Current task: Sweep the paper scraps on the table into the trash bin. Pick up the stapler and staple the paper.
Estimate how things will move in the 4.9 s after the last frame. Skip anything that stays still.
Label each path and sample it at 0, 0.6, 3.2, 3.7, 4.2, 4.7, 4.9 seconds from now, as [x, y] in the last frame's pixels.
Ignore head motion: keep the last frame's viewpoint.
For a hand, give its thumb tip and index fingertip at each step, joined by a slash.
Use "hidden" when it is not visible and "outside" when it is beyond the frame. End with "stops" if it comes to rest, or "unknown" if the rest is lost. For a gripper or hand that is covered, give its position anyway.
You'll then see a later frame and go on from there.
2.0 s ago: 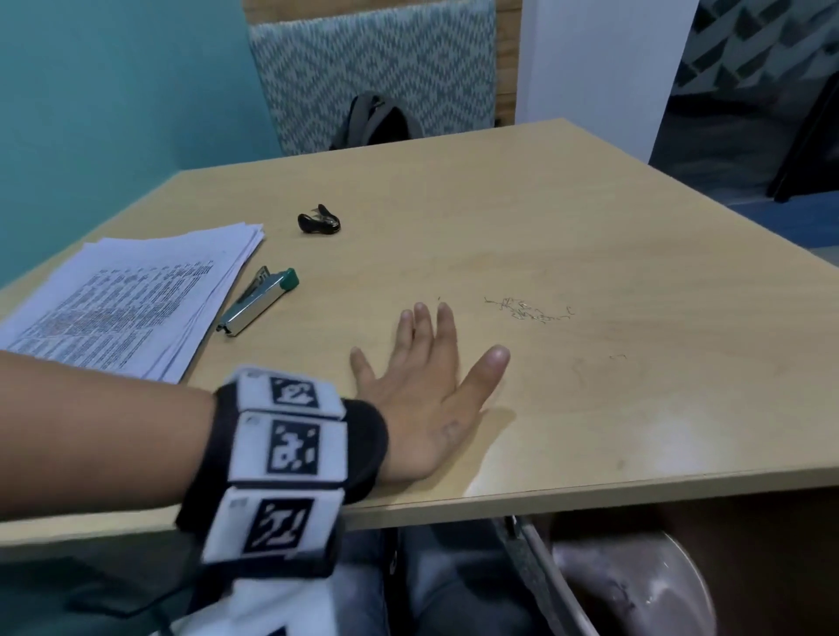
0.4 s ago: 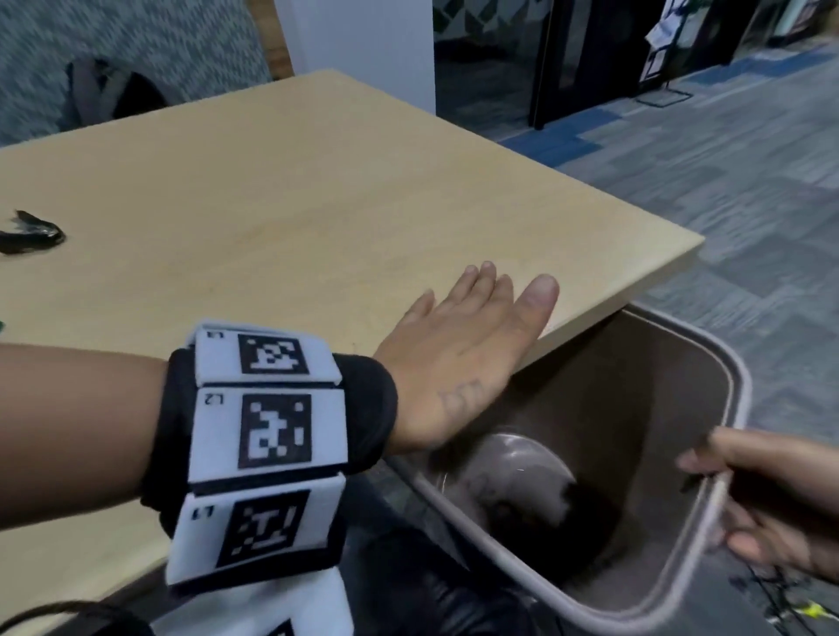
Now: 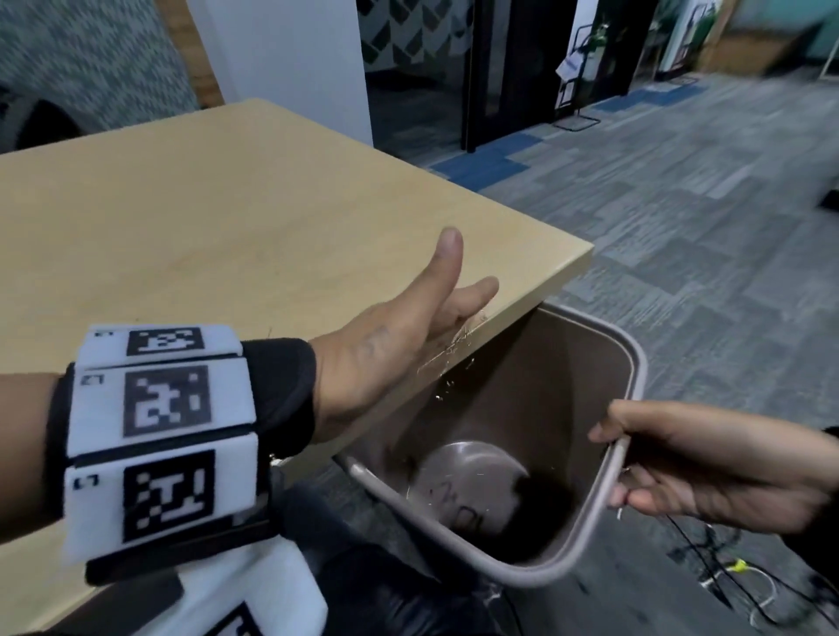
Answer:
brown plastic trash bin: [505, 439] [508, 441] [455, 427] [455, 427] hidden hidden hidden
small scraps and loose staples: [455, 354] [454, 493] hidden hidden hidden hidden hidden
left hand: [467, 217]/[521, 292] [385, 291]/[365, 252] [374, 417]/[451, 328] [354, 314]/[374, 306] outside outside outside
right hand: [583, 434]/[593, 450] [578, 442]/[574, 455] [516, 419]/[562, 421] [266, 218]/[244, 162] outside outside outside

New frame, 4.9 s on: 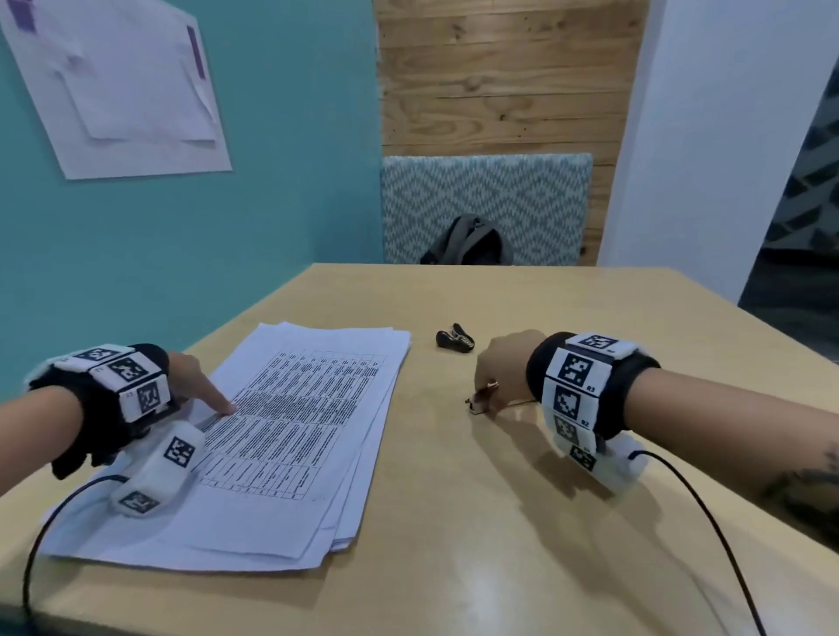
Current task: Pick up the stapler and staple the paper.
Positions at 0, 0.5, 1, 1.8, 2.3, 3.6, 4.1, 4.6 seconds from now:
stack of printed papers: [282, 433] [323, 437] [349, 431] [364, 435] [390, 417] [531, 231] [548, 239] [540, 265]
silver and green stapler: [485, 397] [629, 370] stops
left hand: [232, 418]/[189, 403] [276, 419]/[221, 413] [302, 387]/[248, 404] [303, 389]/[270, 414] [334, 371]/[319, 361] outside outside outside
right hand: [485, 403]/[495, 390] [584, 356]/[570, 343] [422, 397]/[438, 403] [427, 380]/[454, 373] [448, 355]/[450, 345] [622, 64]/outside [649, 43]/outside [627, 42]/outside

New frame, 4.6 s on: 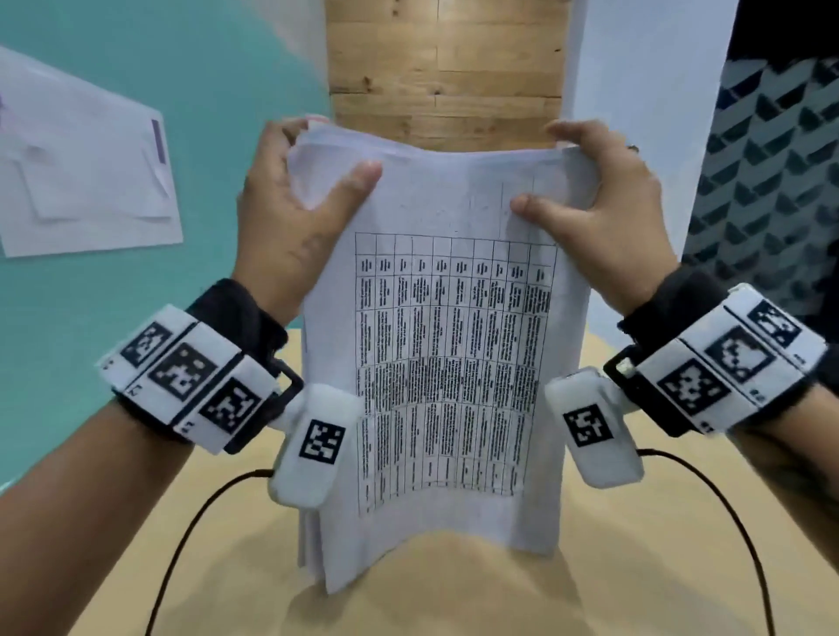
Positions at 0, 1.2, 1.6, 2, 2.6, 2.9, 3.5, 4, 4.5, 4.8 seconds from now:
stack of printed papers: [443, 361] [455, 401] [473, 510] [446, 533] [424, 515] [428, 512] [458, 518] [488, 520] [488, 527] [492, 522]
silver and green stapler: [549, 434] [549, 434] [549, 434] [549, 434] [549, 434] [519, 435] [540, 462] [577, 459] [588, 462] [594, 456]
left hand: [377, 157]/[336, 135] [411, 328]/[397, 316] [424, 473]/[410, 465] [383, 488]/[386, 473] [367, 477]/[372, 457] [372, 474]/[368, 453] [395, 468]/[398, 452] [432, 448]/[407, 444] [427, 429]/[415, 435] [445, 436]/[448, 436]
right hand: [506, 192]/[547, 116] [503, 396]/[500, 387] [538, 541]/[517, 534] [509, 559]/[501, 548] [557, 452]/[514, 401] [524, 447]/[537, 428] [530, 488]/[556, 492] [558, 491]/[571, 480] [556, 488]/[569, 478] [562, 478]/[576, 470]

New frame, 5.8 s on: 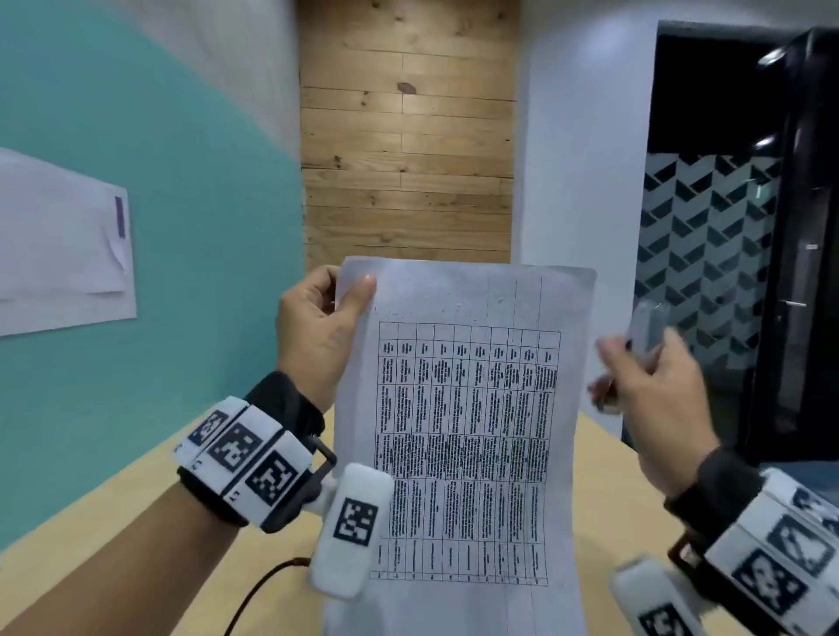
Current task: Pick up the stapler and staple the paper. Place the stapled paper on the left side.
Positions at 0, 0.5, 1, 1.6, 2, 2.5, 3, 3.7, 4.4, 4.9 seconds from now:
thin set of printed sheets: [461, 446] [441, 435] [436, 443] [447, 457] [423, 449] [324, 477] outside outside stops
silver and green stapler: [640, 344] [486, 227] [432, 217] [503, 202] [534, 385] [469, 431] [528, 576] [539, 591] [554, 591] [553, 590]
left hand: [380, 272]/[371, 287] [414, 288]/[399, 318] [411, 282]/[407, 317] [409, 280]/[396, 305] [335, 275]/[328, 266] [266, 348]/[271, 348] [158, 541]/[115, 531] [298, 514]/[290, 511] [383, 535]/[366, 548] [396, 528]/[381, 550]
right hand: [600, 329]/[616, 342] [488, 184]/[476, 202] [398, 203]/[425, 238] [465, 172]/[469, 205] [494, 362]/[498, 349] [434, 422]/[438, 436] [552, 579]/[559, 588] [542, 597]/[567, 595] [535, 605]/[548, 580] [537, 603]/[554, 583]

